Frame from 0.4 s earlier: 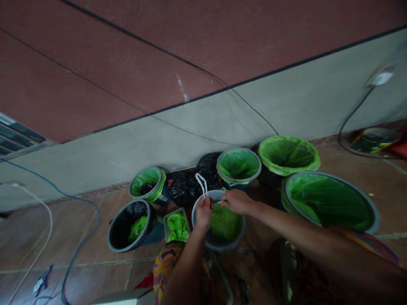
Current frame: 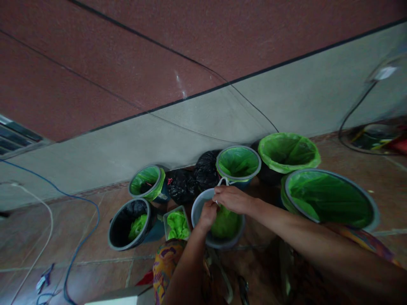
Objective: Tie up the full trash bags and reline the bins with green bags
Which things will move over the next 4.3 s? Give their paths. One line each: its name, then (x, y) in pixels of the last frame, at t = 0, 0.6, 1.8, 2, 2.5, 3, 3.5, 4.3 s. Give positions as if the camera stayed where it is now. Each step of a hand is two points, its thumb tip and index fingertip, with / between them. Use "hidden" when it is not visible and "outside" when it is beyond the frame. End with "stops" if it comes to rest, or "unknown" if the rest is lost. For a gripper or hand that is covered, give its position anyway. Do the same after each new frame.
right hand: (219, 200)/(220, 207) (217, 195)/(211, 194) (222, 201)/(215, 205) (220, 205)/(216, 209) (220, 200)/(217, 202) (218, 194)/(212, 195) (215, 194)/(217, 198) (233, 171)/(235, 176)

